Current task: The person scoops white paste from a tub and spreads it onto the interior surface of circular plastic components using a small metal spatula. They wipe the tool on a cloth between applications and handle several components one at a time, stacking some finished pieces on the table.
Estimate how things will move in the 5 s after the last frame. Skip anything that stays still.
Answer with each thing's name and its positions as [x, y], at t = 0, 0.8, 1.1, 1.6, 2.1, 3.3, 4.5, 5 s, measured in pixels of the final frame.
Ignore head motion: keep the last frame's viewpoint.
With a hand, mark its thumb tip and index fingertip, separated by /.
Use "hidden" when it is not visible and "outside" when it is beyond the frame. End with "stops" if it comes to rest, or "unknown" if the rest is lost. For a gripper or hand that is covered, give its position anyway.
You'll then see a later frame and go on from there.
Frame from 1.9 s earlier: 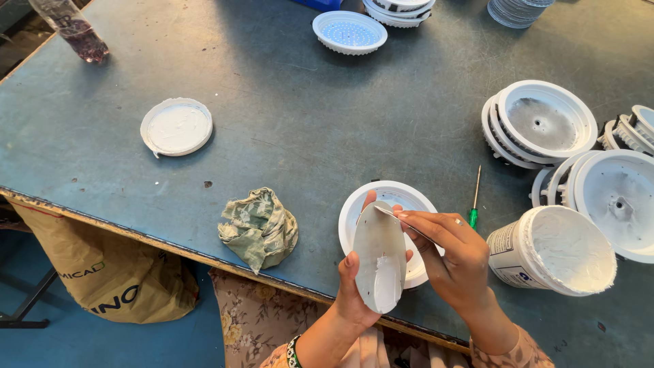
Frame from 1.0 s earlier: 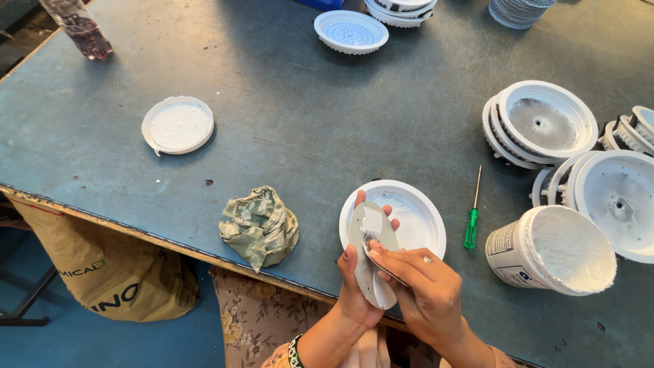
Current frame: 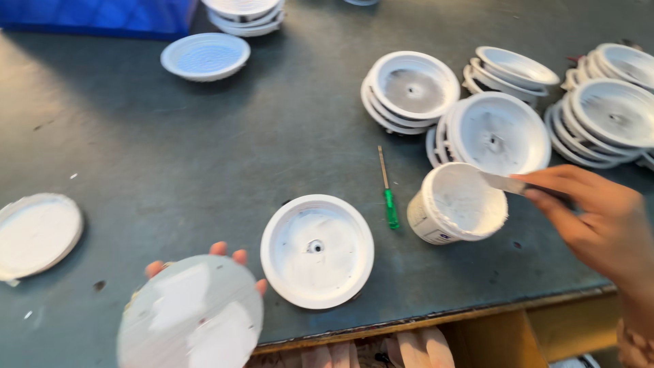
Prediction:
round LED board with metal back: [191, 317] [205, 307] [197, 310] [313, 289] [393, 266] [318, 284] [313, 286] [305, 286]
small metal spatula: [521, 187] [460, 213] [474, 225] [489, 193] [492, 196] [322, 257] [315, 243] [311, 261]
left hand: [130, 291]/[195, 249] [167, 272]/[227, 257] [162, 276]/[212, 267] [255, 273]/[303, 230] [341, 240]/[385, 213] [252, 278]/[302, 219] [275, 299]/[296, 224] [257, 294]/[288, 226]
right hand: [529, 194]/[524, 177] [489, 215]/[463, 209] [508, 225]/[470, 227] [517, 199]/[500, 185] [512, 198]/[497, 186] [360, 273]/[330, 265] [335, 254]/[323, 240] [342, 283]/[314, 269]

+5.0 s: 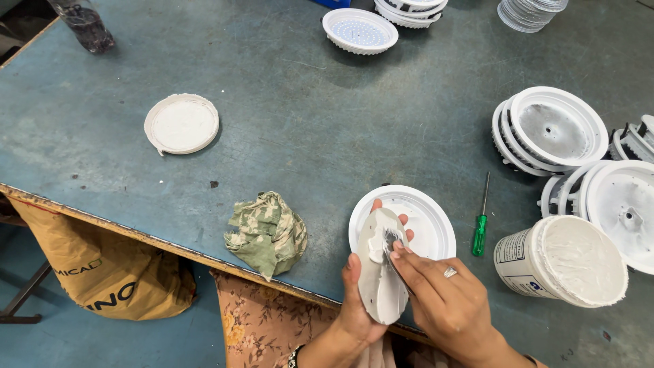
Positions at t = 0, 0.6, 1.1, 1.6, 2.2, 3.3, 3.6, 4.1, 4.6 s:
round LED board with metal back: [383, 266] [378, 258] [375, 258] [376, 259] [371, 252] [370, 246] [369, 242] [373, 247] [374, 252]
small metal spatula: [395, 245] [392, 243] [402, 223] [397, 233] [386, 248] [383, 276] [388, 288] [407, 268] [391, 245]
left hand: [345, 253]/[378, 206] [340, 243]/[376, 198] [340, 251]/[368, 198] [341, 256]/[370, 198] [345, 255]/[357, 196] [324, 238]/[356, 189] [325, 231]/[351, 186] [327, 237]/[364, 187] [336, 251]/[370, 188]
right hand: [418, 278]/[399, 253] [416, 258]/[404, 241] [422, 241]/[418, 224] [409, 244]/[402, 229] [394, 260]/[387, 242] [397, 299]/[396, 280] [402, 308]/[402, 293] [439, 289]/[433, 267] [414, 262]/[403, 244]

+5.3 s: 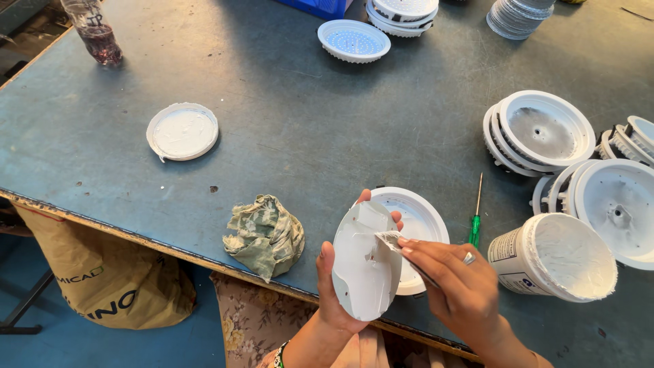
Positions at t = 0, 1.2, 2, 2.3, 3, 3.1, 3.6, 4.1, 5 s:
round LED board with metal back: [367, 261] [367, 241] [366, 241] [367, 243] [365, 243] [366, 243] [366, 245] stops
small metal spatula: [401, 250] [405, 233] [411, 244] [401, 233] [408, 234] [401, 232] [403, 246] [385, 241] [399, 247]
left hand: [319, 241]/[365, 197] [323, 217]/[366, 181] [321, 220]/[361, 181] [322, 224]/[362, 180] [317, 224]/[360, 181] [319, 225]/[361, 181] [323, 228]/[365, 183] [321, 229]/[360, 184] [323, 228]/[365, 189]
right hand: [414, 262]/[408, 248] [416, 243]/[412, 228] [422, 252]/[418, 240] [412, 248]/[410, 231] [422, 250]/[417, 231] [412, 244]/[409, 230] [420, 257]/[416, 245] [404, 257]/[397, 246] [412, 257]/[409, 245]

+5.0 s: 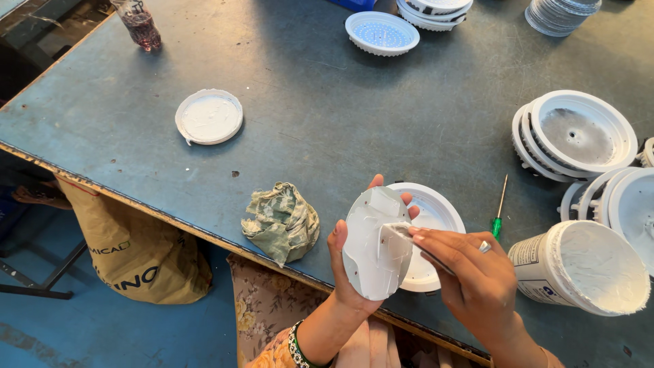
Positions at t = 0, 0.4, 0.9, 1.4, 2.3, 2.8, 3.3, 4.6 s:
round LED board with metal back: [377, 242] [374, 242] [370, 239] [368, 238] [357, 238] [359, 239] [369, 227] [376, 228]
small metal spatula: [411, 240] [428, 249] [395, 256] [391, 295] [424, 271] [404, 272] [416, 253] [432, 241]
left hand: [334, 219]/[379, 181] [329, 219]/[375, 180] [323, 218]/[368, 178] [323, 218]/[364, 179] [313, 201]/[365, 179] [318, 205]/[366, 179] [324, 204]/[365, 168] [328, 212]/[372, 169]
right hand: [424, 251]/[421, 239] [440, 256]/[435, 249] [417, 273]/[407, 259] [414, 304]/[398, 290] [452, 285]/[437, 274] [430, 287]/[413, 274] [435, 265]/[423, 250] [459, 261]/[452, 243]

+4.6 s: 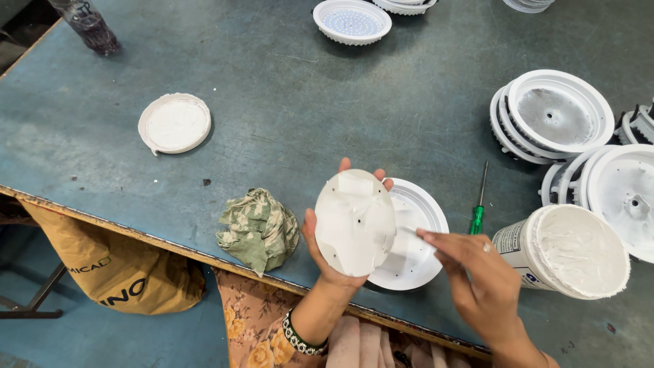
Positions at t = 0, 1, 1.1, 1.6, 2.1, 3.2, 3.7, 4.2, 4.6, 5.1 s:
round LED board with metal back: [355, 223] [364, 245] [359, 246] [348, 232] [357, 235] [395, 226] [395, 227] [388, 230] stops
small metal spatula: [412, 232] [367, 207] [358, 221] [418, 219] [415, 224] [477, 263] [465, 263] [457, 235] [446, 204] [443, 204]
left hand: [304, 211]/[349, 163] [338, 261]/[365, 183] [331, 263]/[362, 184] [290, 219]/[357, 175] [306, 222]/[373, 181] [423, 271]/[424, 194] [405, 279]/[398, 225] [376, 222]/[363, 186] [362, 205]/[360, 193] [367, 206]/[365, 192]
right hand: [440, 251]/[431, 233] [384, 236]/[373, 214] [368, 250]/[360, 228] [436, 237]/[435, 219] [430, 236]/[426, 220] [492, 274]/[494, 261] [487, 265]/[477, 256] [475, 243]/[467, 232] [454, 207]/[450, 197] [451, 208]/[448, 199]

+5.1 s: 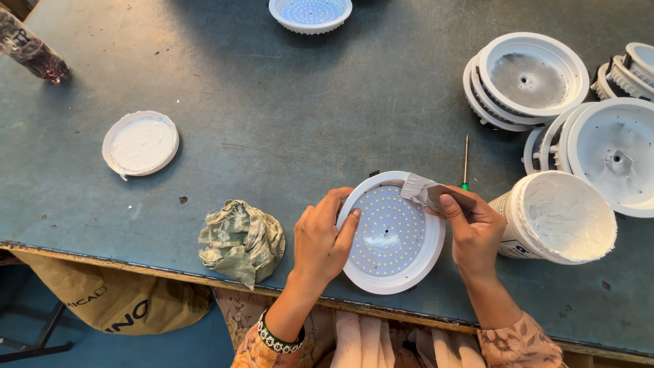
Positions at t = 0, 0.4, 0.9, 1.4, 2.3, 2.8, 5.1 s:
round LED board with metal back: [387, 231] [386, 234] [377, 233] [373, 234] [373, 234] [373, 234] outside
small metal spatula: [435, 195] [432, 198] [464, 209] [448, 217] [439, 218] [445, 223] [423, 256]
white round lamp housing: [390, 232] [389, 235] [380, 235] [375, 235] [375, 235] [375, 235] outside
green camouflage cloth: [241, 243] [241, 243] [241, 243] [249, 244] [347, 183] [260, 171] [326, 131]
left hand: [357, 210]/[353, 195] [355, 212]/[353, 199] [342, 211]/[338, 199] [274, 260]/[256, 239] [378, 205]/[380, 197] [287, 181]/[279, 164] [361, 19]/[351, 18]
right hand: [445, 198]/[440, 189] [445, 200]/[439, 193] [482, 207]/[474, 201] [464, 215]/[460, 210] [457, 215]/[445, 209] [462, 219]/[451, 214] [429, 249]/[422, 252]

